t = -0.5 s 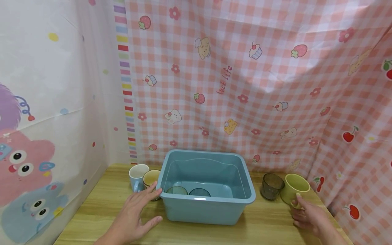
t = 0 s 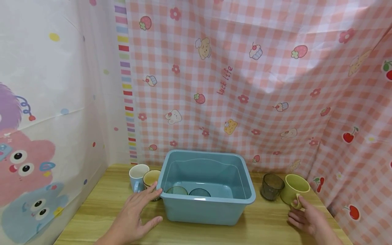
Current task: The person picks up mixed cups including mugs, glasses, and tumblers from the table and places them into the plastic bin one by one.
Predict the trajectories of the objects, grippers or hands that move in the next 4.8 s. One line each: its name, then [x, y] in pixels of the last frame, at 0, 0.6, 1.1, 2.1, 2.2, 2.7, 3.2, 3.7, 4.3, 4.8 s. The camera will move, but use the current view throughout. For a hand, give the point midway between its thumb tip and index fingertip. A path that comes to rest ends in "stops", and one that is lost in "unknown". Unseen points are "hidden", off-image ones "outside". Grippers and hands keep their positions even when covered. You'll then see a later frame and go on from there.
yellow-green ceramic mug: [295, 189] [295, 189] [296, 189] [301, 179] [302, 178] [302, 174] [298, 167] [294, 162] [286, 158] [279, 153]

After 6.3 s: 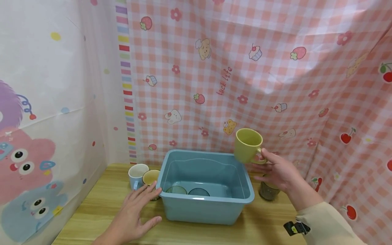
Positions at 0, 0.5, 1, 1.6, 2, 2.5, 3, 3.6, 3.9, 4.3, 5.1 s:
yellow-green ceramic mug: [247, 145] [233, 147] [222, 147] [215, 146] [212, 146] [206, 148] [201, 153] [196, 150] [191, 148] [187, 150] [183, 164]
right hand: [256, 153] [243, 154] [232, 151] [227, 148] [225, 148] [220, 149] [216, 152] [211, 148] [207, 146] [201, 146] [196, 158]

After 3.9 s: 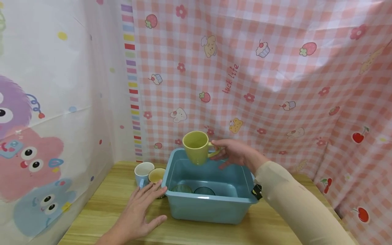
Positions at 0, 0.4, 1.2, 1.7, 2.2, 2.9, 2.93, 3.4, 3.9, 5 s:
yellow-green ceramic mug: [197, 147] [192, 149] [188, 163] [189, 172] [189, 175] [195, 176] [195, 176] [197, 175] [201, 175] [191, 176]
right hand: [212, 145] [207, 145] [201, 158] [198, 165] [195, 168] [206, 170] [206, 170] [208, 171] [214, 174] [200, 173]

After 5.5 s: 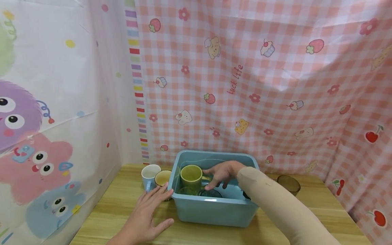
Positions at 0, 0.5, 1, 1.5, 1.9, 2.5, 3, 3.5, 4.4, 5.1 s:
right hand: [202, 177] [202, 175] [207, 161] [216, 149] [237, 144] [265, 144] [284, 145] [297, 147] [289, 164] [281, 168]

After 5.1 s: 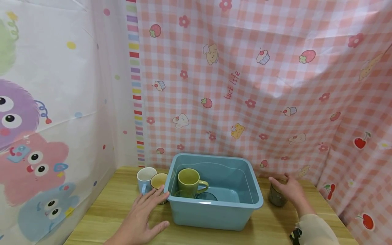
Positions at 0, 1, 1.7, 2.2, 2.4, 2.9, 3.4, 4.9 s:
smoky gray glass tumbler: [278, 193] [279, 193] [279, 193] [279, 192] [279, 192] [280, 190] [283, 185] [278, 164]
right hand: [275, 172] [273, 180] [274, 180] [275, 180] [275, 180] [277, 177] [281, 171] [275, 152]

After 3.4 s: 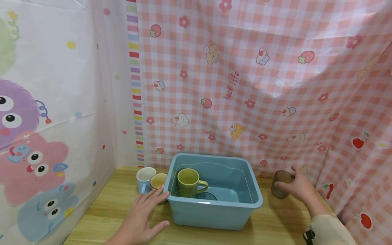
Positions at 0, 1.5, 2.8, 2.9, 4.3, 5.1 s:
smoky gray glass tumbler: [282, 184] [277, 164] [252, 155] [250, 156] [228, 167] [226, 174]
right hand: [280, 171] [274, 152] [249, 145] [247, 145] [223, 158] [221, 164]

